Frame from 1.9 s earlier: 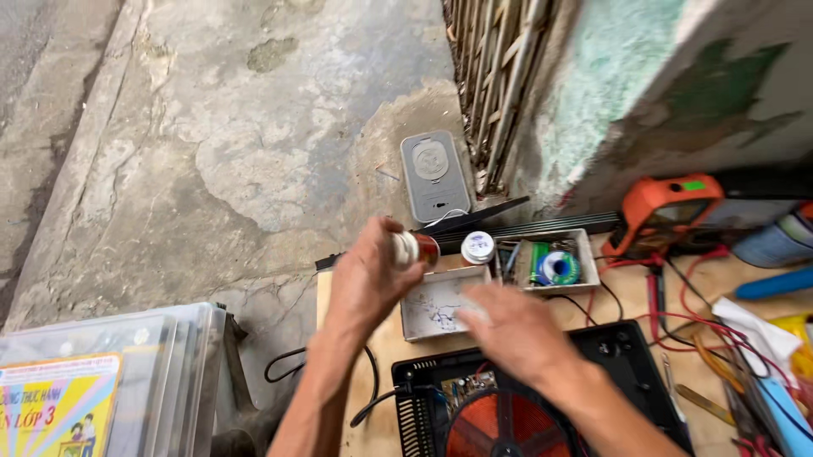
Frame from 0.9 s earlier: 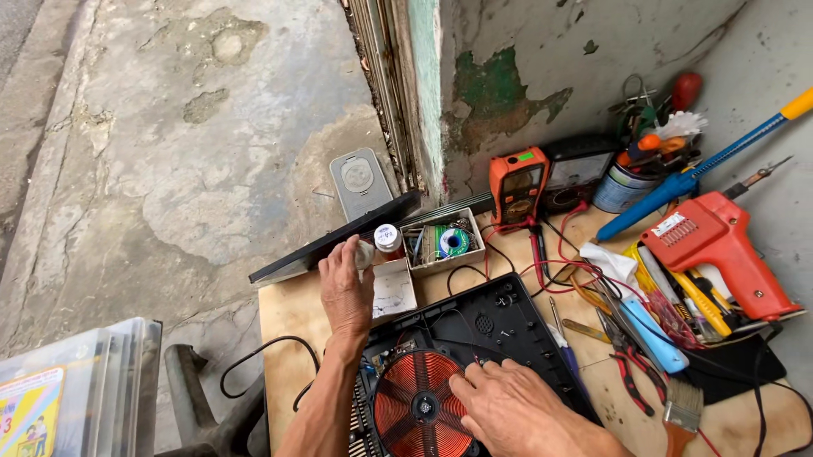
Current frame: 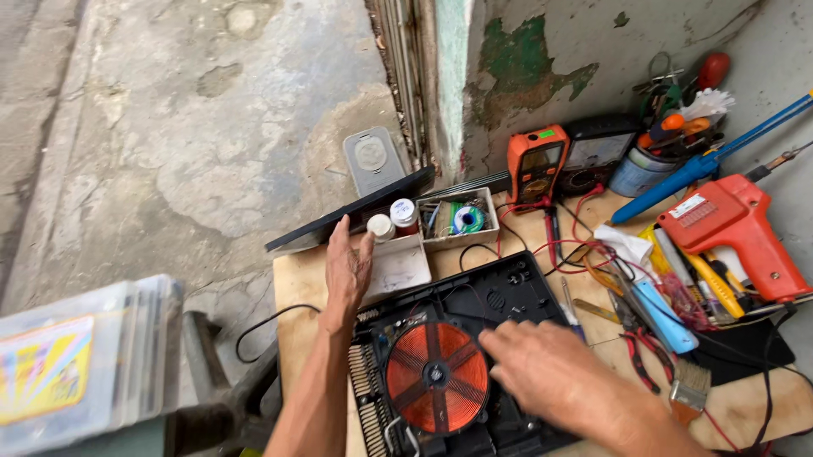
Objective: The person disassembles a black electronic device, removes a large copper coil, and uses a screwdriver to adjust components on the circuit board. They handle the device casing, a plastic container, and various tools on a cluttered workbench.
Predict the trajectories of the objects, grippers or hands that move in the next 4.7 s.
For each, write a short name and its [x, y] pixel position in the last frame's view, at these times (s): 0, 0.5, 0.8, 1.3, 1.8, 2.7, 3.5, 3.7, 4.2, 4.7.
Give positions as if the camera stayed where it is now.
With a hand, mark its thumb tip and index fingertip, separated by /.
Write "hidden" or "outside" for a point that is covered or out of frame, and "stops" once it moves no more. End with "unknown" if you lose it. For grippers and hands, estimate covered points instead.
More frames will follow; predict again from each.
round copper induction coil: [436, 374] [436, 374] [433, 371] [435, 358] [417, 370] [443, 363] [436, 355] stops
left hand: [369, 234]/[346, 215] [363, 433]/[350, 414] [374, 443]/[370, 417] [393, 389]/[388, 370] [377, 424]/[360, 388] [394, 406]/[391, 388] [382, 339]/[381, 321] [378, 340]/[378, 327] [374, 335]/[377, 329] [370, 344]/[368, 330]
right hand: [493, 371]/[480, 336] [516, 373]/[510, 351] [488, 395]/[481, 365] [482, 370]/[483, 348] [469, 378]/[464, 355] [483, 361]/[482, 337] [466, 332]/[467, 319] [462, 329]/[463, 317] [464, 330]/[465, 320] [463, 332]/[467, 322]

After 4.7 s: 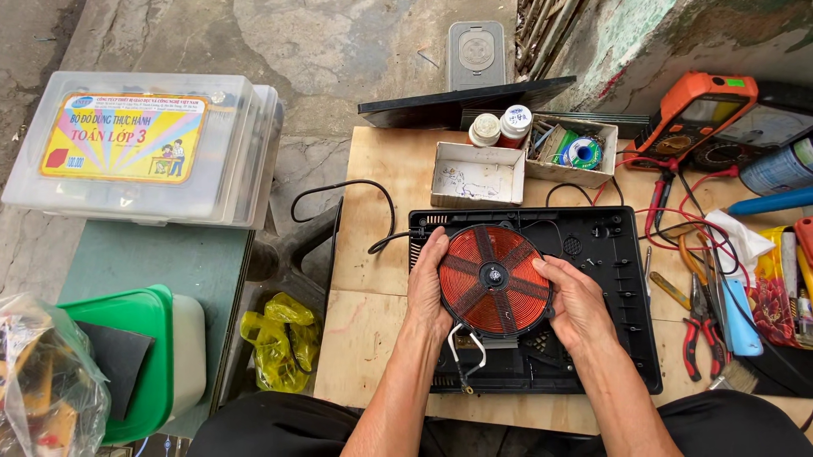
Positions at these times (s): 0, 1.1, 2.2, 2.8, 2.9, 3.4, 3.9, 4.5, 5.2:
round copper induction coil: [494, 277] [545, 269] [539, 252] [535, 252] [535, 252] [531, 252] [530, 254] [540, 254] [548, 351]
left hand: [446, 241]/[440, 229] [448, 297]/[441, 263] [476, 249]/[476, 250] [478, 248]/[475, 249] [481, 245]/[477, 246] [464, 242]/[467, 249] [462, 241]/[466, 248] [464, 251]/[474, 210] [486, 343]/[494, 317]
right hand: [536, 264]/[539, 257] [576, 269]/[568, 272] [573, 254]/[563, 259] [571, 254]/[562, 258] [571, 255]/[562, 258] [567, 254]/[559, 256] [567, 255]/[558, 257] [585, 254]/[579, 247] outside/[524, 424]

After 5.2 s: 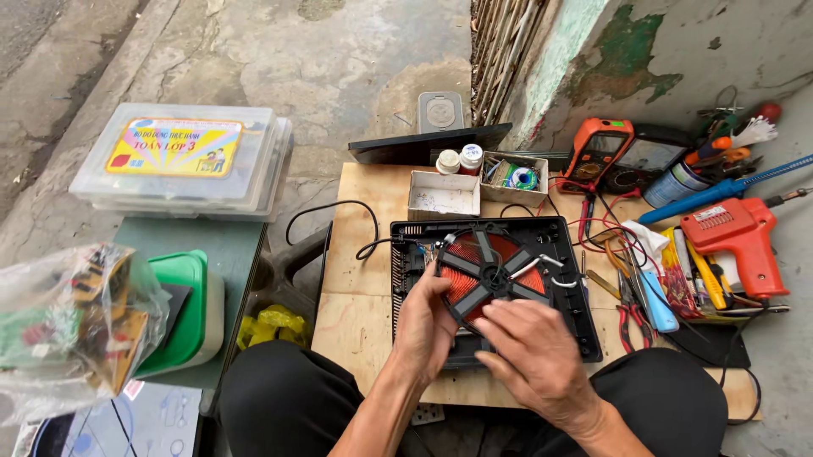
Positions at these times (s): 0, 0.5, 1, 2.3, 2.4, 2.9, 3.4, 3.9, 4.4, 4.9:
round copper induction coil: [493, 277] [497, 324] [491, 352] [484, 365] [483, 363] [472, 340] [472, 349] stops
left hand: [451, 283]/[456, 264] [438, 309]/[457, 279] [449, 322]/[458, 311] [463, 323]/[462, 317] [464, 322]/[463, 316] [442, 296]/[449, 303] [438, 298]/[449, 309] stops
right hand: [477, 353]/[478, 321] [526, 277]/[510, 261] [517, 307]/[504, 297] [500, 317]/[488, 310] [500, 316]/[488, 309] [483, 300]/[478, 281] [435, 354]/[473, 361] [424, 355]/[467, 361] [426, 355]/[465, 357] [424, 356]/[463, 356]

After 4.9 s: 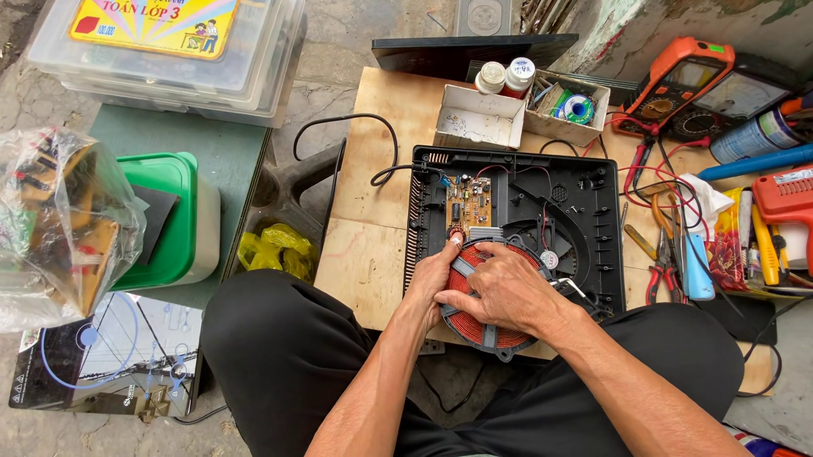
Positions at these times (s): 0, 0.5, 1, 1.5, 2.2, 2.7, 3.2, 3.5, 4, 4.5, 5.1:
round copper induction coil: [493, 294] [492, 294] [493, 271] [522, 229] [529, 207] [516, 212] [505, 226] [503, 226] [497, 229] stops
left hand: [459, 234]/[471, 250] [460, 235]/[471, 250] [473, 221]/[482, 233] [545, 310]/[542, 262] [503, 282]/[504, 280] [437, 250]/[452, 247] [453, 255]/[446, 236] [459, 259]/[448, 237] [459, 257]/[449, 236] [463, 259]/[454, 239] [449, 252]/[452, 243]
right hand: [440, 295]/[482, 299] [439, 295]/[480, 297] [582, 203]/[563, 265] [579, 226]/[558, 211] [588, 231]/[569, 201] [576, 231]/[560, 203] [544, 237]/[543, 201] [541, 235]/[541, 200] [538, 237]/[535, 202] [542, 237]/[538, 205] [540, 238]/[529, 213]

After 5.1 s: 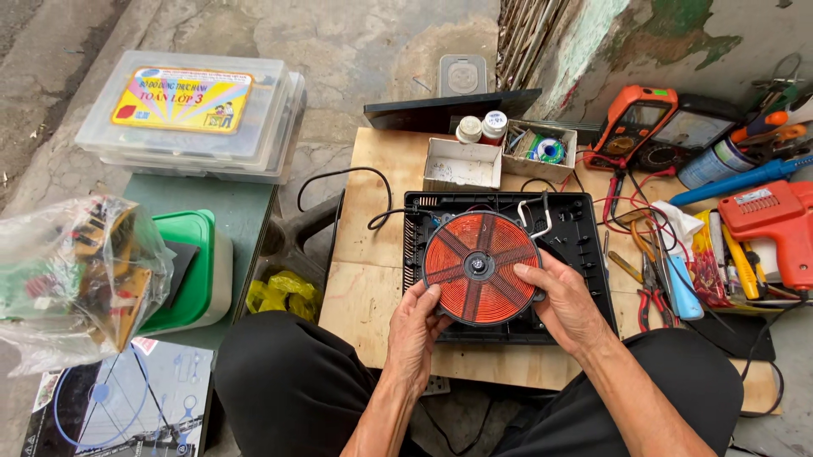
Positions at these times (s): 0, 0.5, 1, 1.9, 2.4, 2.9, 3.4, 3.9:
round copper induction coil: [480, 267] [471, 268] outside [180, 94] stops
black cooker base casing with circuit board: [504, 267] [504, 267] [504, 267] [504, 267] [504, 267] [509, 270] [524, 264] [521, 270]
left hand: [436, 287]/[439, 279] [436, 275]/[443, 261] [171, 55]/outside [245, 106]/[232, 87] [360, 135]/[351, 107] [404, 261]/[404, 236] [415, 251]/[417, 229] [447, 240]/[446, 229]
right hand: [516, 268]/[506, 247] [514, 260]/[495, 238] [522, 245]/[492, 236] [515, 256]/[493, 246] [522, 256]/[507, 246] [546, 298]/[541, 283] [531, 330]/[528, 311] [526, 320]/[523, 305]

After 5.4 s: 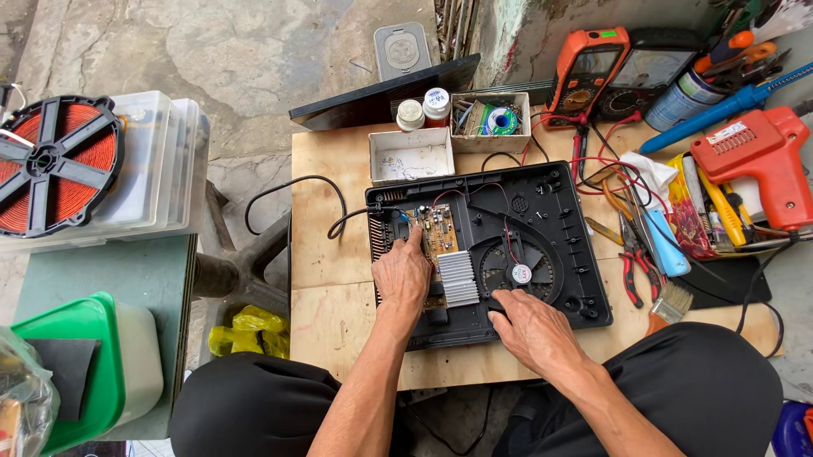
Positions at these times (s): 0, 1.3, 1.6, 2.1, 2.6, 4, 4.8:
left hand: [413, 252]/[418, 228] [426, 284]/[417, 273] [430, 287]/[418, 273] [429, 287]/[419, 276] [428, 287]/[419, 277] [410, 330]/[409, 307] [426, 342]/[418, 330]
right hand: [494, 316]/[496, 294] [484, 323]/[479, 310] [484, 326]/[484, 315] [483, 328]/[484, 311] [483, 326]/[482, 306] [483, 327]/[484, 315] [483, 328]/[480, 306]

